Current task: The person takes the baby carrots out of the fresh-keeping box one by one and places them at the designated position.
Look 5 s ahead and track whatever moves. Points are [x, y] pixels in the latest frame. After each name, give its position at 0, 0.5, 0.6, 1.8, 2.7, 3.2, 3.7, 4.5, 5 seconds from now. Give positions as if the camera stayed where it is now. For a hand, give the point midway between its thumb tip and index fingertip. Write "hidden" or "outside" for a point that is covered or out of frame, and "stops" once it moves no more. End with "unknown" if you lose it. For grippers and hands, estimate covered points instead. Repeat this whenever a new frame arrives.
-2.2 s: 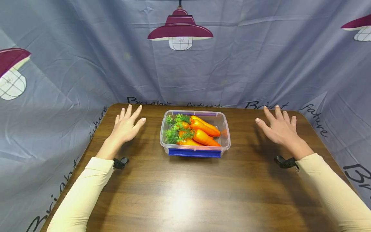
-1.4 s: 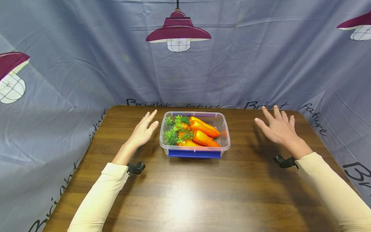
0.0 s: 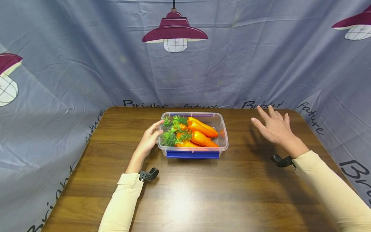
orange carrot with green top: [203, 139] [203, 139] [203, 139] [203, 139] [202, 139] [202, 139] [201, 139] [205, 131] [224, 117]
right hand: [260, 111] [259, 110] [257, 110] [214, 119] [202, 137] [202, 137] [203, 136] [207, 125] [232, 108]

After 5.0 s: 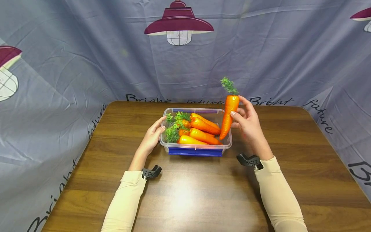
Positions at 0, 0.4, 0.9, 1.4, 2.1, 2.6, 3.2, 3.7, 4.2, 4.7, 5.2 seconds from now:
orange carrot with green top: [229, 115] [244, 121] [236, 133] [233, 137] [229, 139] stops
right hand: [237, 105] [253, 111] [242, 124] [238, 128] [237, 129] [242, 125] [240, 113] [224, 107] [206, 116] [203, 123] [203, 123]

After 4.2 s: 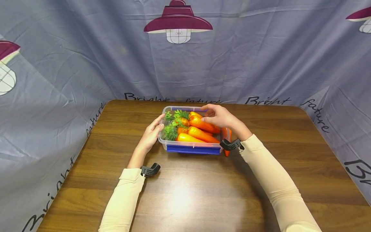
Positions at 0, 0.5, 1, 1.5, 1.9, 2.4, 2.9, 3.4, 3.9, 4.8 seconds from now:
orange carrot with green top: [203, 125] [201, 124] [201, 124] [206, 123] [208, 122] [210, 121] [222, 117] [242, 123] [244, 129] [241, 134]
right hand: [205, 115] [201, 122] [202, 122] [205, 116] [209, 113] [212, 109] [226, 104] [247, 111] [249, 117] [246, 123]

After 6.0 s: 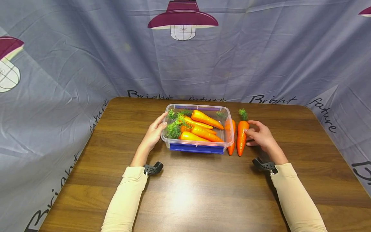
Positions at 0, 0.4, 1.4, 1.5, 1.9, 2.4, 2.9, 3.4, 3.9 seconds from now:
right hand: [249, 126] [249, 126] [257, 121] [256, 118] [245, 105] [219, 107] [204, 124] [202, 130] [202, 131]

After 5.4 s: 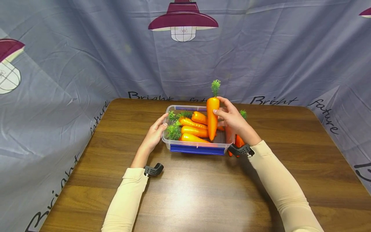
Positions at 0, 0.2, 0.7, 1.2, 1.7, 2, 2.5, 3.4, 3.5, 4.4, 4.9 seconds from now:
orange carrot with green top: [213, 117] [215, 116] [220, 118] [231, 117] [248, 122] [255, 127] [257, 134] [254, 139] stops
right hand: [218, 104] [221, 104] [225, 105] [237, 106] [255, 112] [261, 117] [263, 124] [260, 129] stops

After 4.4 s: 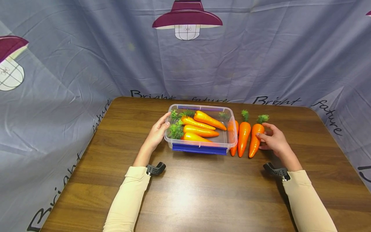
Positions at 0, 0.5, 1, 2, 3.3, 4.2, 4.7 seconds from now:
right hand: [264, 129] [262, 130] [265, 129] [263, 130] [265, 130] [268, 115] [234, 111]

